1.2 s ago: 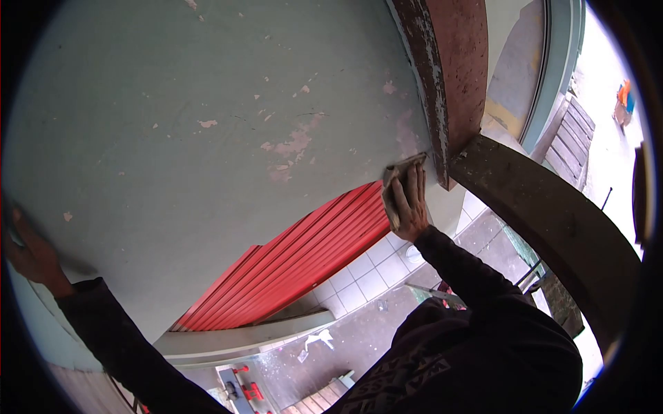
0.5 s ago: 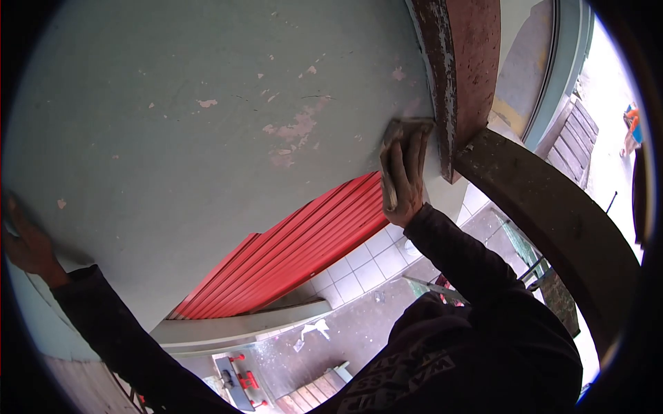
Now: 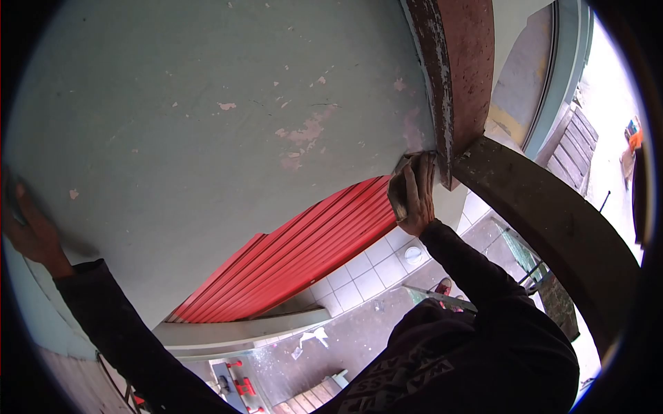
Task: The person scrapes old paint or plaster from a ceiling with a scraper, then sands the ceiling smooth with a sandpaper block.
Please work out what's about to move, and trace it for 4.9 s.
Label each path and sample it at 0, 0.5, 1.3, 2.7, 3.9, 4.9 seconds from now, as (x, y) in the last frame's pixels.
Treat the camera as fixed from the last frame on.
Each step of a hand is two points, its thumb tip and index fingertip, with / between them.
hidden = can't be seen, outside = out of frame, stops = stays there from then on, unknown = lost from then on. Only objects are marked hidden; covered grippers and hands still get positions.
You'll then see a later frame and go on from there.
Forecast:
folded sandpaper: (410, 181) (411, 164) (417, 180) (410, 165) (409, 160) (421, 184)
right hand: (388, 198)/(405, 164) (395, 190)/(411, 152) (398, 190)/(419, 160) (396, 192)/(406, 152) (394, 192)/(405, 150) (409, 195)/(416, 163)

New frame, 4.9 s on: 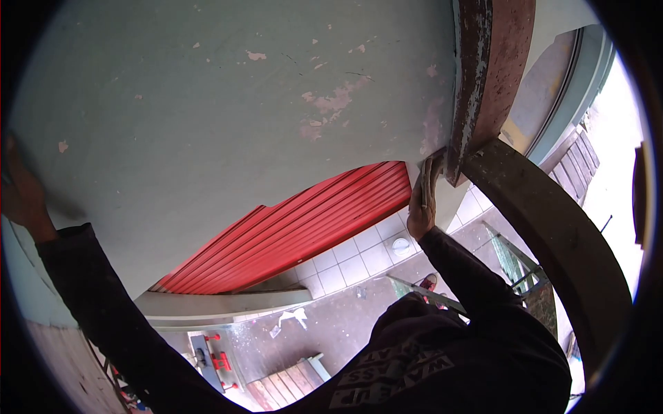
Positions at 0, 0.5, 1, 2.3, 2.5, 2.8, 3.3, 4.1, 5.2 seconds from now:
folded sandpaper: (431, 176) (428, 170) (426, 148) (426, 155) (424, 169) (427, 179) (427, 175) (431, 177) (427, 164)
right hand: (418, 185)/(428, 154) (415, 181)/(427, 147) (409, 167)/(425, 129) (406, 177)/(422, 140) (409, 183)/(423, 145) (412, 187)/(423, 155) (413, 180)/(428, 149) (412, 182)/(429, 153) (406, 178)/(428, 147)

